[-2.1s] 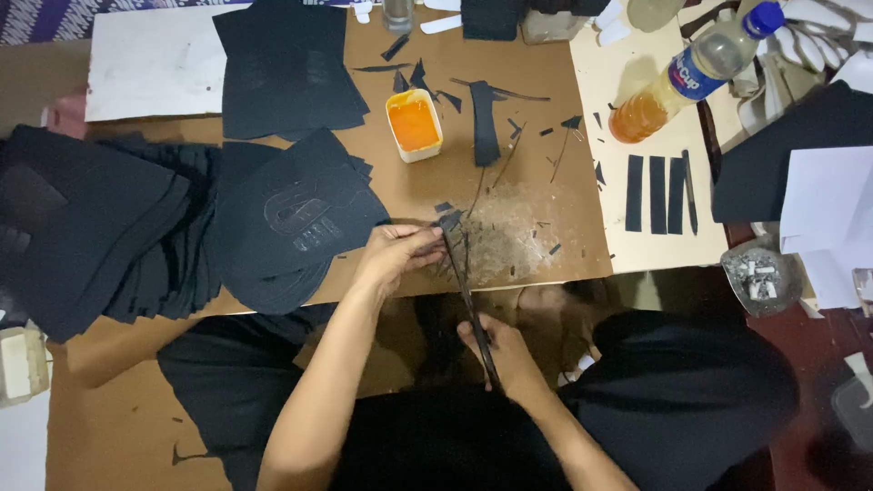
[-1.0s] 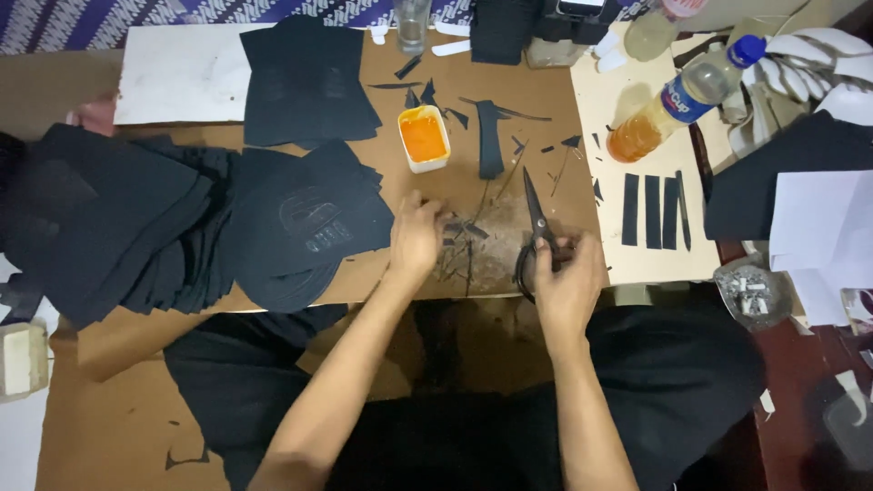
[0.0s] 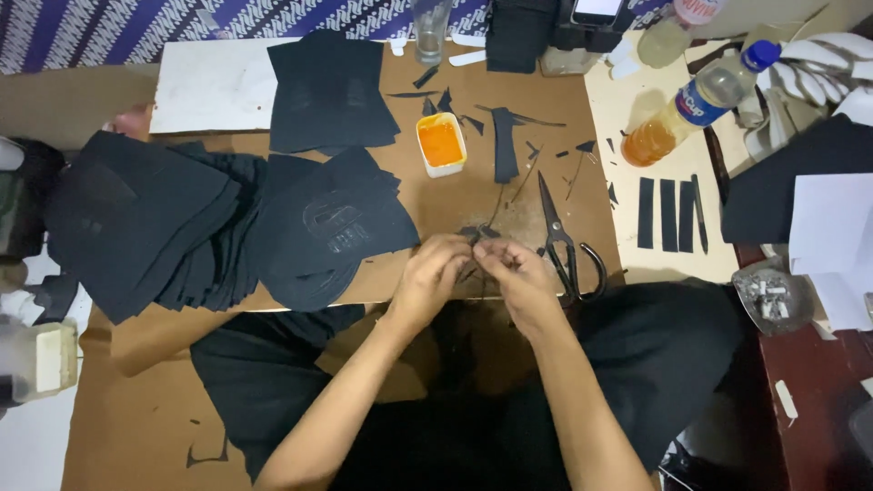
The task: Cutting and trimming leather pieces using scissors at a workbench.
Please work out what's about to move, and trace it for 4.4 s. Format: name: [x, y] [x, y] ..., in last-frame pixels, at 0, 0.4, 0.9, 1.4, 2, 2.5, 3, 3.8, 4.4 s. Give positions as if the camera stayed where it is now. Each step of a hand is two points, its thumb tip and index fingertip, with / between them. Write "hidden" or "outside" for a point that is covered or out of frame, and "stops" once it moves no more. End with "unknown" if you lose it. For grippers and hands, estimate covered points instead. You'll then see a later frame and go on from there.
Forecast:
black shoe upper panel with emblem: [333, 229] [333, 229] [333, 229] [338, 220] [328, 208] [422, 218] [437, 234] [452, 247] [456, 251]
small black leather strip: [477, 241] [469, 241] [476, 252] [477, 254] [487, 261] [530, 282] [515, 284] [497, 298] [493, 299]
left hand: [466, 253]/[474, 248] [452, 233]/[447, 215] [467, 252]/[465, 246] [344, 216]/[301, 190] [325, 218]/[295, 210] [418, 244]/[409, 214] [426, 268]/[424, 229] [418, 273]/[427, 239] [420, 273]/[430, 237]
right hand: [469, 247]/[474, 250] [473, 239]/[479, 242] [483, 249]/[490, 238] [480, 262]/[495, 260] [494, 268]/[499, 255] [542, 280]/[542, 269] [525, 288]/[532, 271] [498, 305]/[503, 296] [500, 305]/[506, 298]

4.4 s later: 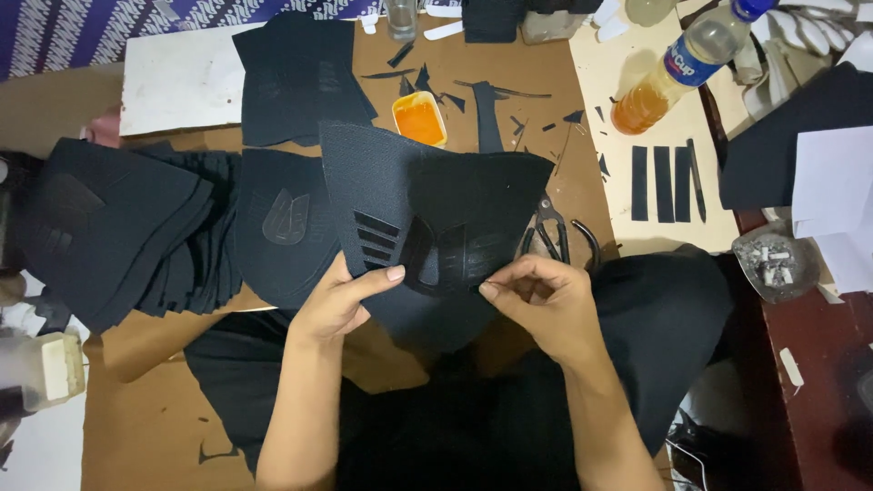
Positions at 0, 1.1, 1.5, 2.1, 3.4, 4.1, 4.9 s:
black shoe upper panel with emblem: [434, 239] [423, 240] [424, 241] [412, 255] [334, 245] [390, 248] [400, 261]
small black leather strip: hidden hidden hidden hidden hidden [471, 264] [449, 286]
left hand: [396, 264]/[405, 227] [393, 272]/[402, 234] [395, 273]/[402, 236] [384, 285]/[393, 251] [314, 266]/[307, 231] [348, 275]/[363, 256] [349, 291]/[347, 294]
right hand: [481, 294]/[486, 285] [484, 286]/[527, 257] [471, 312]/[490, 242] [436, 298]/[456, 266] [465, 203]/[452, 194] [481, 274]/[494, 258] [455, 292]/[478, 263]

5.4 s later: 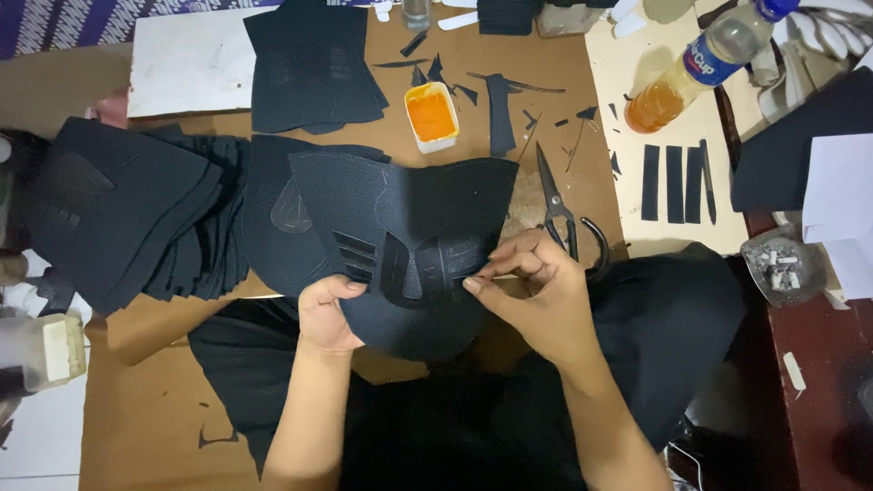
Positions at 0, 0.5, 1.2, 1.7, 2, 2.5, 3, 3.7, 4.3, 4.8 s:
black shoe upper panel with emblem: [409, 254] [409, 255] [410, 257] [400, 254] [404, 257] [404, 255] [413, 258] [356, 282] [325, 244] [370, 252]
left hand: [355, 281]/[354, 284] [357, 282]/[353, 282] [356, 280]/[356, 282] [341, 283]/[350, 272] [354, 288]/[359, 280] [358, 287]/[354, 285] [369, 293]/[390, 270] [327, 308]/[320, 251] [294, 256]/[298, 232] [327, 250]/[345, 234]
right hand: [470, 284]/[490, 266] [468, 287]/[490, 267] [474, 287]/[510, 254] [464, 294]/[486, 234] [472, 278]/[489, 240] [460, 277]/[483, 226] [453, 277]/[491, 214] [405, 306]/[425, 247] [454, 227]/[453, 209] [499, 209]/[493, 198]

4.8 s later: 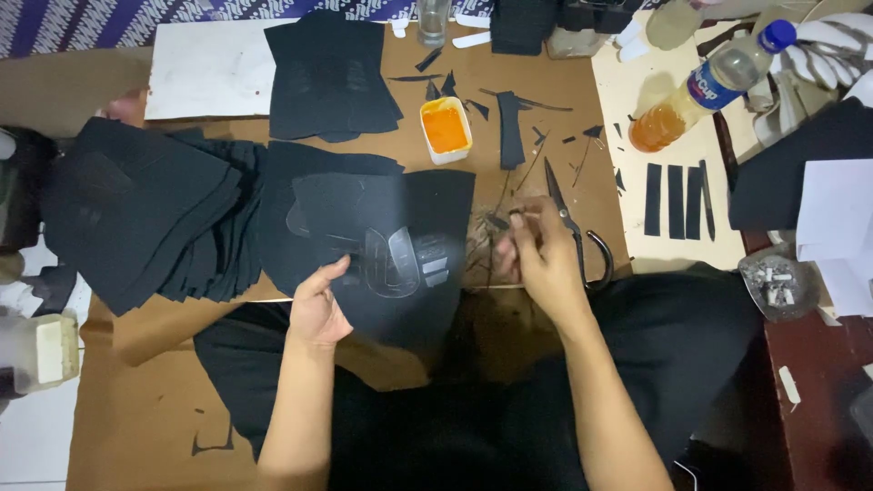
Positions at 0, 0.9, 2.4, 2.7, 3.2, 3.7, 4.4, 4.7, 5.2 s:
black shoe upper panel with emblem: [385, 258] [355, 242] [400, 250] stops
small black leather strip: hidden hidden hidden [444, 236] [431, 245] stops
left hand: [343, 255]/[361, 239] [311, 248]/[338, 232] [420, 282]/[427, 266] [433, 292]/[426, 264] [432, 294]/[429, 265] [429, 294]/[427, 265] [437, 285]/[424, 254] stops
right hand: [515, 219]/[509, 208] [452, 275]/[454, 262] [466, 242]/[465, 236] [451, 241]/[446, 235] [438, 247]/[439, 239] [440, 250]/[440, 245] [440, 251]/[441, 245] [452, 243]/[456, 236] [434, 247]/[458, 252]

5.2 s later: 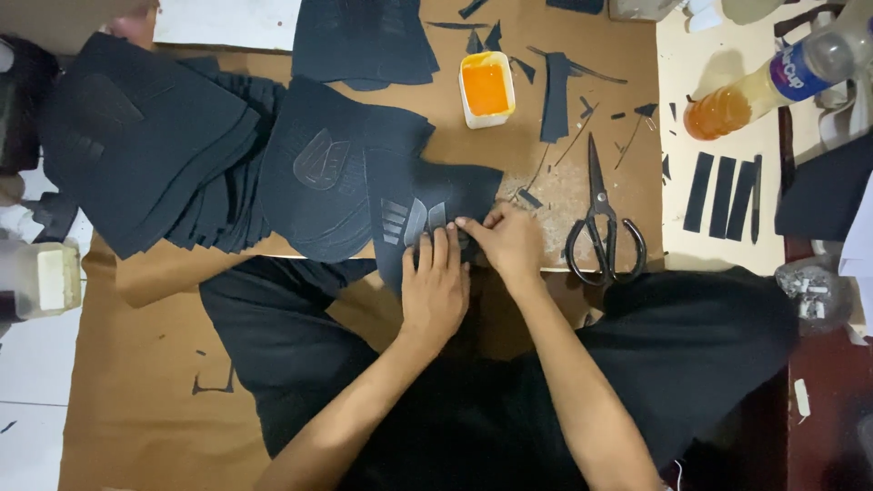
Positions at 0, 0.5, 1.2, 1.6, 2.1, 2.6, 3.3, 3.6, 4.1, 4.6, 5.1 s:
small black leather strip: [529, 198] [530, 200] [532, 202] [527, 198] [506, 203] [468, 214] stops
left hand: [465, 264]/[452, 231] [469, 263]/[452, 228] [469, 270]/[453, 231] [452, 264]/[449, 234] [455, 233]/[449, 212] [458, 210]/[459, 208] [434, 239]/[443, 230] [433, 242]/[441, 233] [432, 244]/[440, 235] [433, 244]/[441, 233] [435, 247]/[453, 216]
right hand: [462, 222]/[486, 229] [507, 198]/[542, 194] [546, 194]/[553, 192] [524, 207]/[535, 190] [504, 206]/[529, 160] [478, 213]/[484, 182] [474, 215]/[490, 202] [472, 214]/[489, 204] [470, 215]/[488, 206] stops

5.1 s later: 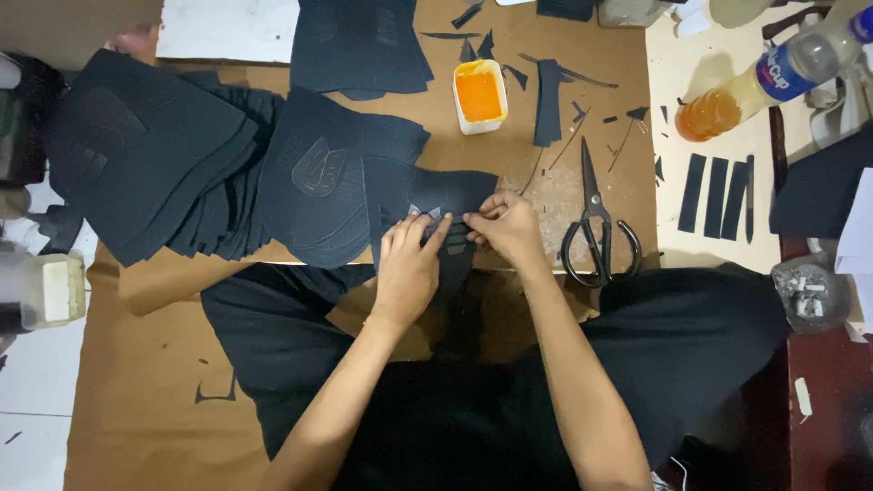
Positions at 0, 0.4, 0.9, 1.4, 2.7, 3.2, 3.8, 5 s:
black metal scissors: [595, 209] [595, 209] [595, 209] [595, 209] [595, 209] [595, 209] [598, 212] [521, 307]
black shoe upper panel with emblem: [424, 226] [424, 227] [423, 227] [424, 231] [457, 232] [458, 219] [454, 216] [438, 215]
small black leather strip: [457, 218] [460, 217] [457, 217] [455, 221] [498, 222] [490, 203] hidden hidden
left hand: [432, 250]/[448, 219] [436, 250]/[449, 224] [436, 251]/[449, 224] [372, 237]/[385, 212] [432, 254]/[418, 215] [430, 233]/[397, 181] [487, 234]/[496, 211] [473, 243]/[484, 226]
right hand: [467, 219]/[479, 212] [479, 209]/[493, 206] [468, 218]/[486, 223] [469, 218]/[474, 197] [502, 245]/[511, 225] [514, 225]/[530, 194] [588, 247]/[625, 236] [513, 324]/[506, 348]

